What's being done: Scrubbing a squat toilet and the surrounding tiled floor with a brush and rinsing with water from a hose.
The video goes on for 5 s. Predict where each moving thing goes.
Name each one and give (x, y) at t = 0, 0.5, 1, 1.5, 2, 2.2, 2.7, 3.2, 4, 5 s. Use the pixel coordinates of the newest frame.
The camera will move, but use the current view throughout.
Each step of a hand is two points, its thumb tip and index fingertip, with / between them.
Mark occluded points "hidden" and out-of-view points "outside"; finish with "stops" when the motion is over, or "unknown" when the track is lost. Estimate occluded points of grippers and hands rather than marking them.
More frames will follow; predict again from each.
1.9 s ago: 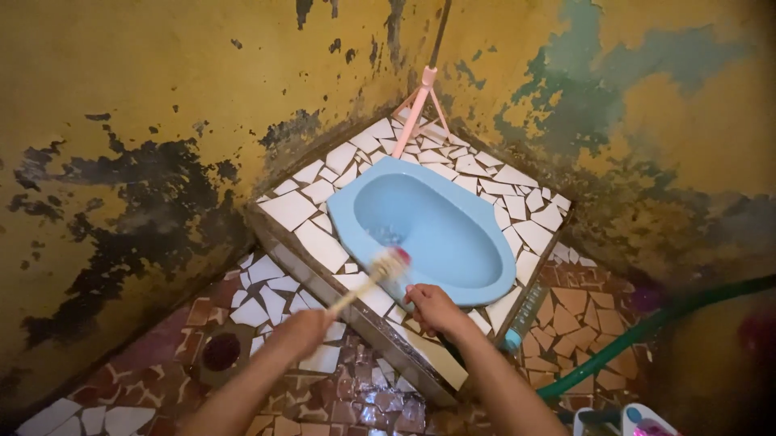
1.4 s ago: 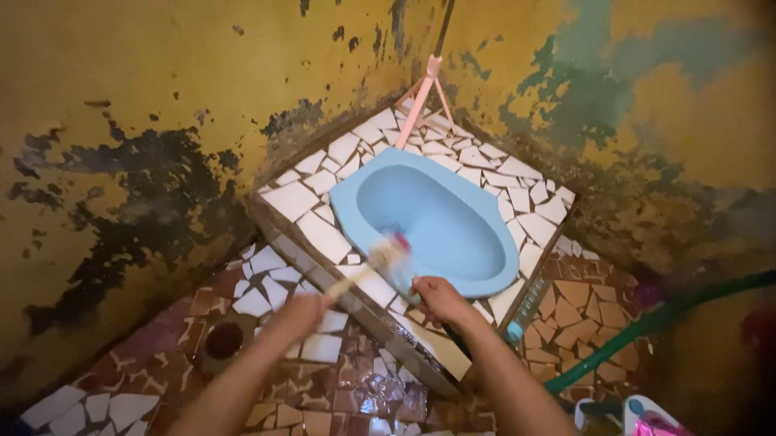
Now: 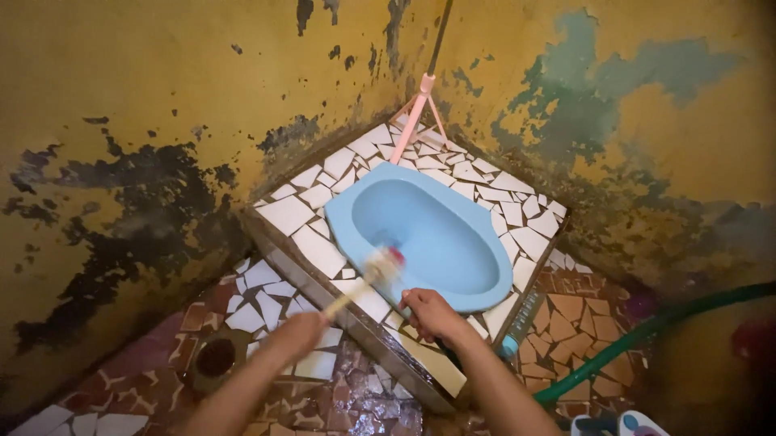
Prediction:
toilet brush with cream handle: (360, 285) (379, 305) (382, 295) (373, 287) (347, 277) (363, 293) (363, 272) (385, 299) (369, 284) (388, 297)
left hand: (327, 322)/(324, 341) (344, 340)/(337, 358) (348, 330)/(341, 349) (341, 319)/(338, 335) (320, 312)/(314, 335) (330, 321)/(325, 342) (337, 313)/(331, 334) (347, 328)/(339, 349) (336, 319)/(332, 340) (358, 326)/(344, 347)

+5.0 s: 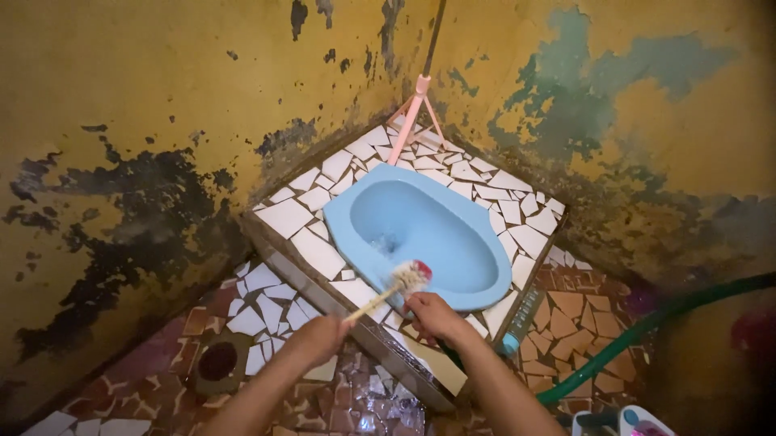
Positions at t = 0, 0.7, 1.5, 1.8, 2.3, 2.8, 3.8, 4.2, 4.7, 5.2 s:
toilet brush with cream handle: (386, 296) (373, 289) (363, 282) (365, 286) (362, 280) (361, 284) (366, 271) (401, 277) (393, 260) (441, 278)
green water hose: (605, 355) (604, 354) (605, 353) (604, 352) (604, 351) (603, 352) (610, 353) (614, 349) (619, 344) (633, 348)
left hand: (356, 325)/(343, 347) (344, 321)/(335, 341) (334, 319)/(322, 341) (331, 322)/(322, 341) (332, 316)/(326, 337) (324, 322)/(318, 342) (342, 311)/(335, 331) (369, 306)/(354, 324) (367, 290)/(356, 298) (408, 298)/(396, 310)
right hand: (409, 297)/(405, 311) (407, 297)/(403, 312) (408, 298)/(405, 312) (405, 297)/(402, 312) (406, 294)/(405, 312) (407, 298)/(403, 315) (418, 294)/(413, 309) (425, 285)/(418, 300) (429, 277)/(424, 291) (470, 281)/(465, 290)

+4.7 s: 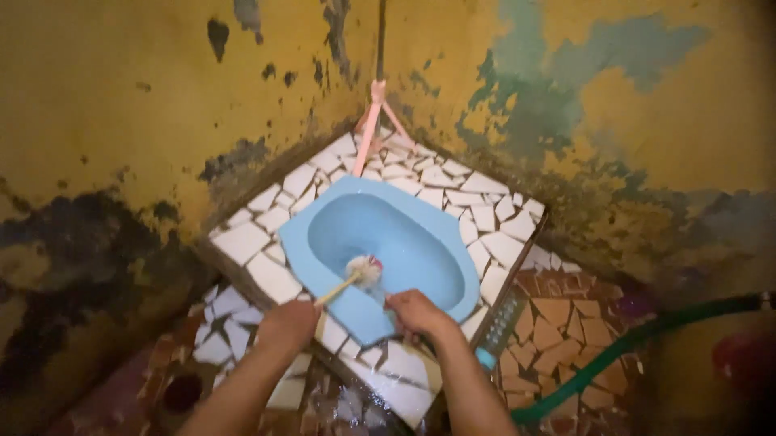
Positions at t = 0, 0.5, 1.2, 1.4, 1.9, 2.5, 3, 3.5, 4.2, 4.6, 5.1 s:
toilet brush with cream handle: (346, 285) (395, 303) (387, 298) (410, 299) (399, 281) (410, 249) (428, 258) (411, 234) (403, 223) (403, 216) (371, 198)
green water hose: (593, 368) (608, 372) (603, 375) (604, 377) (606, 376) (604, 373) (599, 369) (602, 365) (576, 346) (573, 337) (567, 340)
left hand: (315, 321)/(306, 328) (358, 328)/(350, 338) (349, 321)/(349, 331) (379, 315)/(371, 328) (373, 293)/(365, 305) (390, 269)/(385, 285) (399, 274)/(392, 288) (388, 262)/(383, 278) (380, 240)/(376, 256) (380, 235)/(378, 250) (360, 224)/(357, 239)
right hand: (390, 298)/(387, 313) (436, 299)/(433, 308) (445, 304)/(436, 318) (451, 300)/(440, 311) (453, 300)/(442, 304) (453, 293)/(445, 292) (451, 287)/(441, 285) (453, 288)/(445, 287) (427, 267)/(414, 272) (412, 261)/(399, 263) (406, 258)/(394, 259)

